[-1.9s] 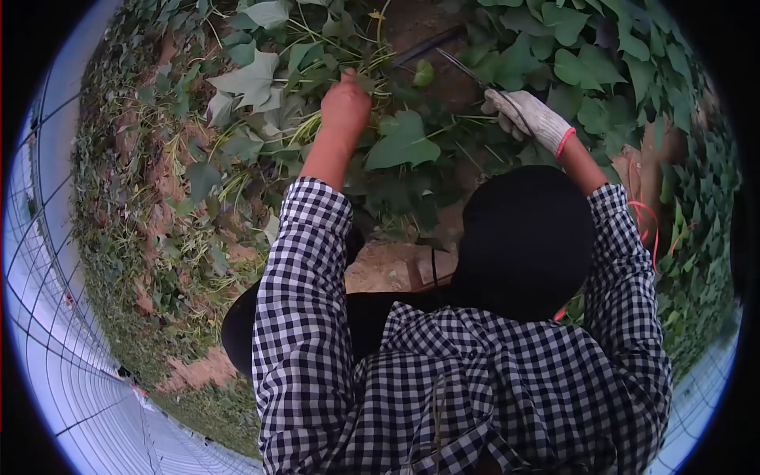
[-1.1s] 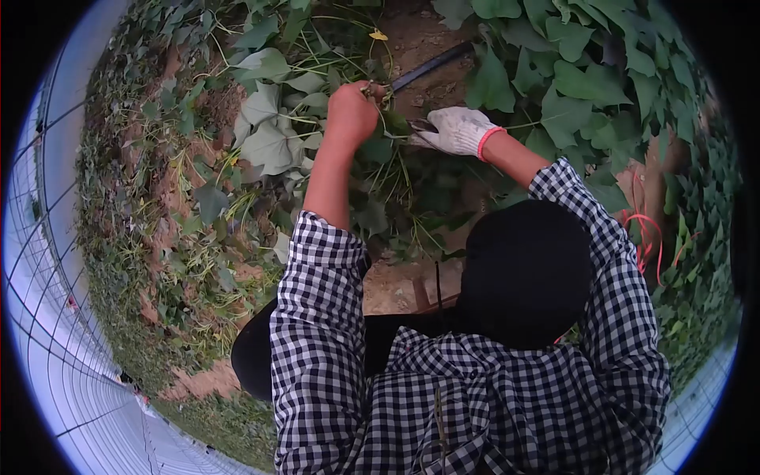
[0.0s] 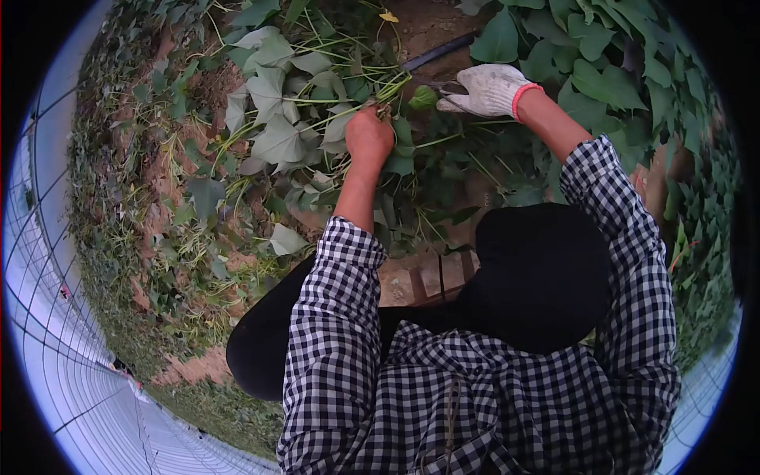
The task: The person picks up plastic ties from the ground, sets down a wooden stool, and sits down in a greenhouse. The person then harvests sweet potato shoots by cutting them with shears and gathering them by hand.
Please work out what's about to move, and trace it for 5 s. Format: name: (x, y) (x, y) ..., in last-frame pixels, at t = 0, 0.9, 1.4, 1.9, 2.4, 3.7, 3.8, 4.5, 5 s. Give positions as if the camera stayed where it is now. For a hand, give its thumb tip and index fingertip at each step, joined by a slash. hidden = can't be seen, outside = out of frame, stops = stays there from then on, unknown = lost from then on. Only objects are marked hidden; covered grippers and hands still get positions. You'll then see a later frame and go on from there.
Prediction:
metal shears: (439, 88) (413, 88) (407, 85) (403, 85) (404, 88) (445, 74) (442, 79) (420, 86) (419, 93)
large bunch of sweet potato shoots: (332, 109) (328, 115) (330, 109) (322, 103) (317, 99) (267, 108) (285, 109) (315, 118) (312, 115)
left hand: (388, 115)/(382, 109) (396, 106)/(376, 110) (392, 97)/(367, 102) (384, 102)/(367, 108) (372, 105)/(360, 108) (310, 102)/(292, 100) (343, 101)/(332, 102) (396, 101)/(387, 118) (393, 110)/(377, 122)
right hand: (444, 103)/(477, 91) (412, 96)/(450, 101) (401, 93)/(432, 87) (408, 98)/(431, 88) (402, 102)/(427, 90) (441, 76)/(466, 102) (440, 82)/(468, 104) (420, 94)/(462, 105) (417, 100)/(454, 95)

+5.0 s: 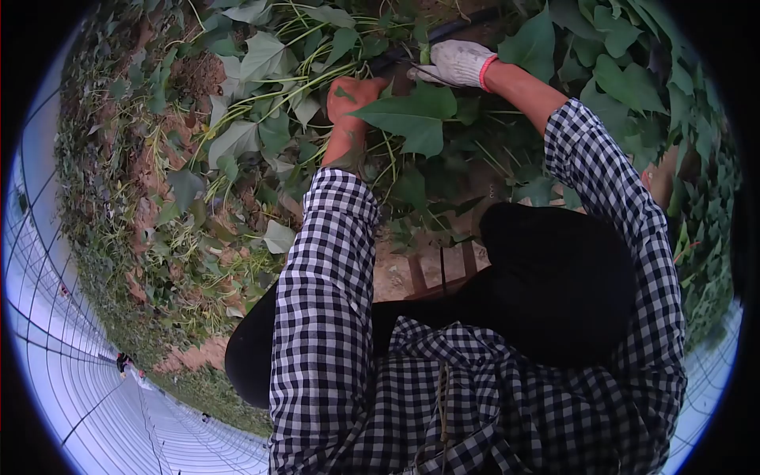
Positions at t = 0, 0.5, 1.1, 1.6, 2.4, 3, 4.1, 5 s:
metal shears: (413, 67) (418, 66) (406, 80) (398, 64) (424, 36) (395, 77) (403, 67) (393, 72)
large bunch of sweet potato shoots: (297, 93) (260, 125) (182, 139) (266, 73) (199, 106) (161, 115) (260, 62) (268, 84)
left hand: (384, 84)/(368, 98) (225, 100)/(229, 97) (184, 100)/(173, 82) (322, 67)/(315, 62) (192, 71)/(193, 71) (196, 111)/(194, 104) (327, 28)/(317, 21) (322, 55)/(313, 51)
right hand: (411, 74)/(451, 69) (420, 78)/(425, 78) (411, 57)/(409, 80) (397, 46)/(383, 72) (417, 30)/(415, 78) (398, 84)/(393, 75) (400, 51)/(401, 95) (382, 78)/(380, 92)

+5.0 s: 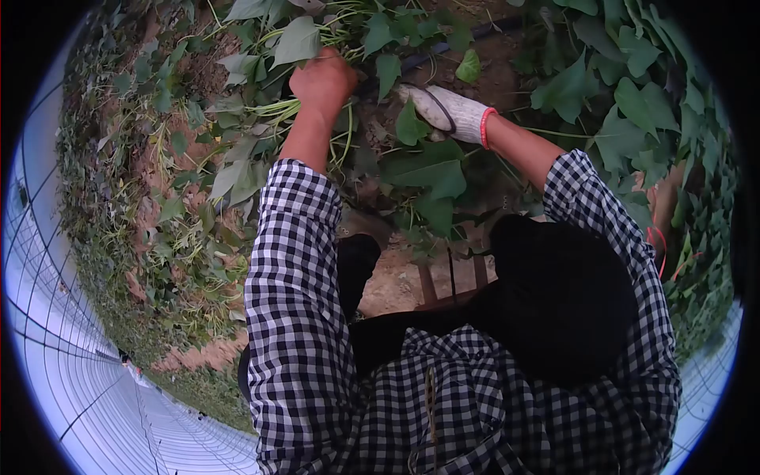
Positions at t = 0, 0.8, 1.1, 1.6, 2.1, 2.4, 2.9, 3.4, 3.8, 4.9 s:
metal shears: (411, 90) (465, 60) (458, 69) (450, 36) (440, 4) (415, 35) (411, 40) (423, 33) (403, 38) outside
large bunch of sweet potato shoots: (285, 95) (174, 142) (174, 117) (311, 8) (304, 57) (291, 51) (287, 22) (299, 30) (285, 40) (281, 51)
left hand: (340, 69)/(331, 63) (158, 134)/(144, 136) (155, 103)/(148, 100) (355, 24)/(362, 9) (349, 76)/(341, 63) (328, 72)/(325, 53) (333, 19)/(336, 8) (332, 30)/(326, 23) (329, 24)/(318, 20) (298, 45)/(295, 38)
right hand: (401, 96)/(397, 108) (469, 49)/(452, 89) (459, 63)/(454, 101) (420, 108)/(442, 99) (451, 14)/(484, 7) (424, 45)/(466, 26) (421, 55)/(456, 36) (421, 41)/(462, 37) (402, 49)/(446, 45) outside

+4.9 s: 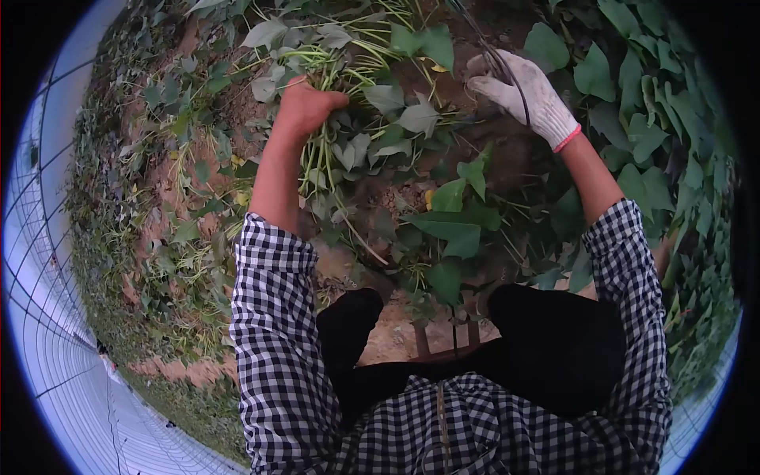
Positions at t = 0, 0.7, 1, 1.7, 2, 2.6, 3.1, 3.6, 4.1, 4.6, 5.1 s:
metal shears: (489, 50) (354, 57) (401, 25) (481, 10) (236, 162) (244, 188) (317, 61) (232, 255) (303, 135) (349, 154) (618, 186)
large bunch of sweet potato shoots: (327, 101) (308, 116) (248, 186) (212, 320) (215, 321) (213, 305) (224, 287) (250, 302) (278, 263) (294, 255) (407, 237)
left hand: (344, 100)/(340, 90) (311, 103)/(313, 86) (186, 146)/(195, 117) (165, 366)/(127, 316) (191, 373)/(135, 303) (271, 377)/(198, 284) (260, 379)/(192, 290) (327, 308)/(231, 235) (358, 310)/(328, 257) (367, 306)/(359, 254) (171, 339)/(177, 263)
right hand: (475, 80)/(481, 68) (374, 86)/(378, 64) (404, 130)/(437, 117) (399, 250)/(448, 131) (277, 328)/(299, 189) (295, 333)/(292, 191) (319, 272)/(370, 165) (296, 377)/(316, 277) (299, 296)/(333, 200) (299, 281)/(342, 202) (475, 173)/(498, 18)

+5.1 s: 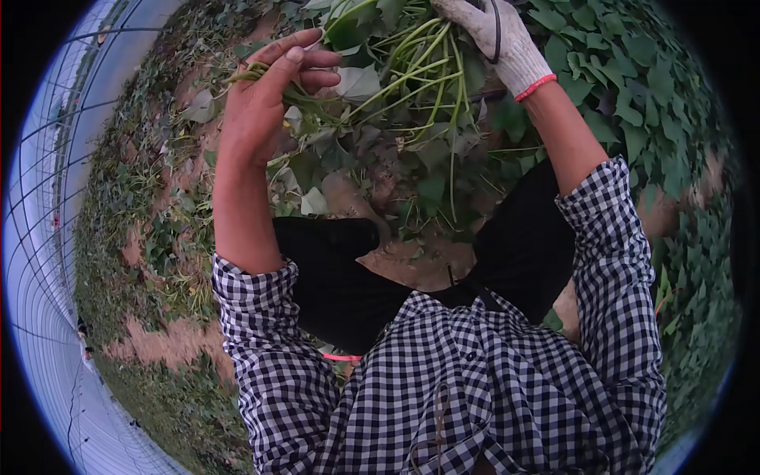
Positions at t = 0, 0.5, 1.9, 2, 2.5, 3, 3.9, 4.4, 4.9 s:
metal shears: (489, 21) (734, 218) (655, 183) (633, 151) (498, 144) (485, 170) (478, 167) (606, 155) (645, 285)
large bunch of sweet potato shoots: (418, 59) (697, 195) hidden hidden hidden hidden hidden hidden hidden
small handful of sweet potato shoots: (275, 95) (274, 114) (428, 140) (432, 160) (421, 204) (428, 216) (433, 221) (350, 140) (381, 125)
leafy bunch of sweet potato vines: hidden hidden hidden hidden (556, 192) (556, 192) (566, 164) (558, 152) (674, 337)
left hand: (298, 51)/(317, 37) (277, 53)/(287, 43) (448, 126)/(445, 123) (447, 143)/(440, 133) (471, 198)/(471, 196) (474, 213)/(479, 206) (485, 218)/(492, 204) (361, 100)/(360, 81) (404, 92)/(408, 79)
right hand: (431, 1)/outside (675, 211)/(678, 203) (629, 190)/(629, 185) (611, 161)/(609, 149) (517, 159)/(527, 145) (494, 177)/(508, 159) (498, 178)/(489, 162) (597, 143)/(594, 132) (650, 344)/(654, 339)

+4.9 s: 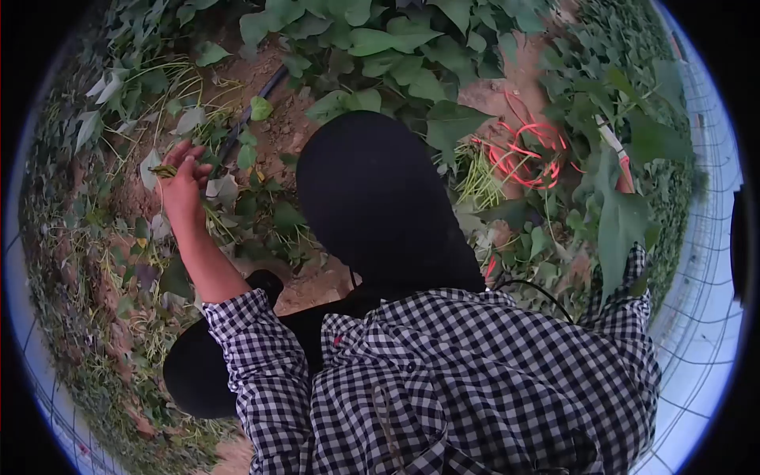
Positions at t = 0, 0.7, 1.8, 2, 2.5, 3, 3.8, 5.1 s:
metal shears: (536, 128) (631, 227) (516, 136) (514, 102) outside (258, 13) (210, 218) (187, 238)
small handful of sweet potato shoots: (192, 196) (214, 192) (135, 189) (108, 182) hidden hidden (154, 284) (164, 284)
leafy bunch of sweet potato vines: (612, 148) (589, 250) hidden hidden hidden hidden hidden hidden
left hand: (189, 157)/(187, 143) (210, 153)/(209, 138) (134, 143)/(139, 122) (107, 116)/(114, 96) (193, 292)/(189, 279) (343, 312)/(337, 300) (174, 282)/(165, 275) (173, 271)/(168, 266)
right hand: (594, 173)/(594, 165) (637, 244)/(638, 237) (511, 149)/(513, 146) (505, 124)/(504, 116) (415, 12)/outside (279, 84)/(265, 61) (221, 230)/(234, 199) (182, 248)/(220, 242)

